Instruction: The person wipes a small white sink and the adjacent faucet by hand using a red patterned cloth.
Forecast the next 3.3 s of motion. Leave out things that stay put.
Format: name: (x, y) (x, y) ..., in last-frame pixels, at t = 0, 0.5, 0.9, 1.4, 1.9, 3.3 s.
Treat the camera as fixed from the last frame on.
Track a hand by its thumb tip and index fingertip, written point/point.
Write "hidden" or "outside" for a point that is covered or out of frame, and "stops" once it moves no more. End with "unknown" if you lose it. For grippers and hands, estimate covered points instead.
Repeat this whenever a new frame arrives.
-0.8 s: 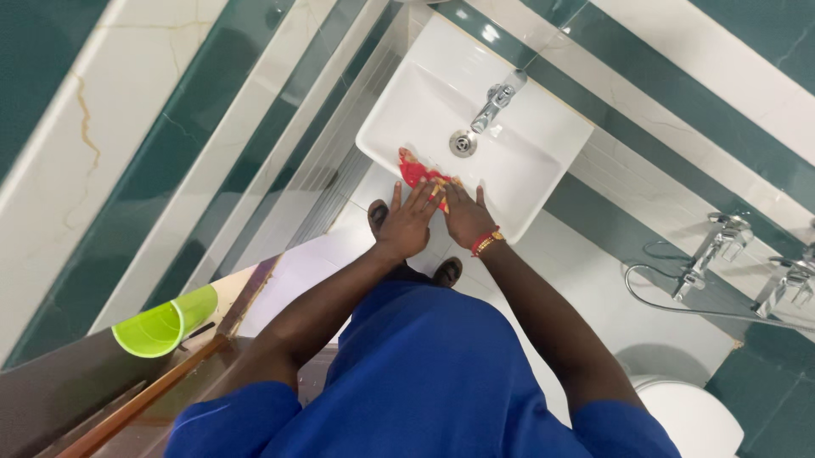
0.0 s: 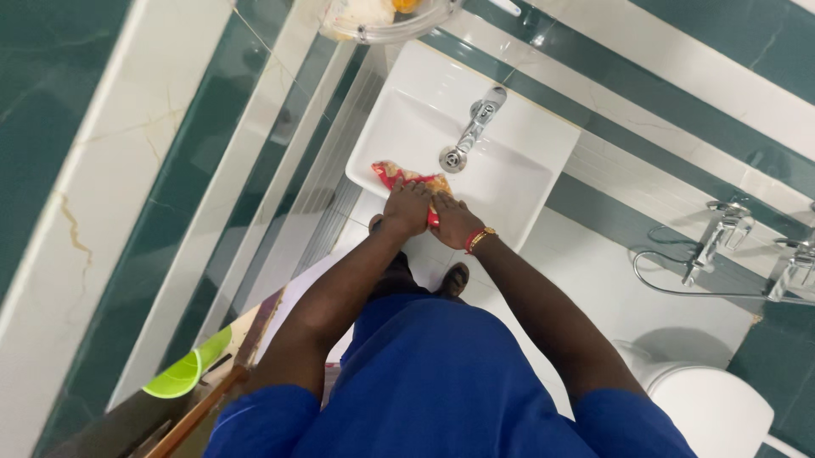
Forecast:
red patterned cloth: (413, 186) (395, 178) (440, 197) (411, 173) (387, 136) (360, 126)
left hand: (427, 223)/(428, 190) (399, 225)/(405, 181) (453, 246)/(454, 203) (418, 202)/(424, 169) (419, 188)/(403, 148) (376, 144)/(370, 128)
right hand: (430, 228)/(436, 195) (410, 220)/(413, 187) (463, 247)/(461, 210) (434, 199)/(426, 178) (412, 174)/(402, 145) (393, 163)/(378, 139)

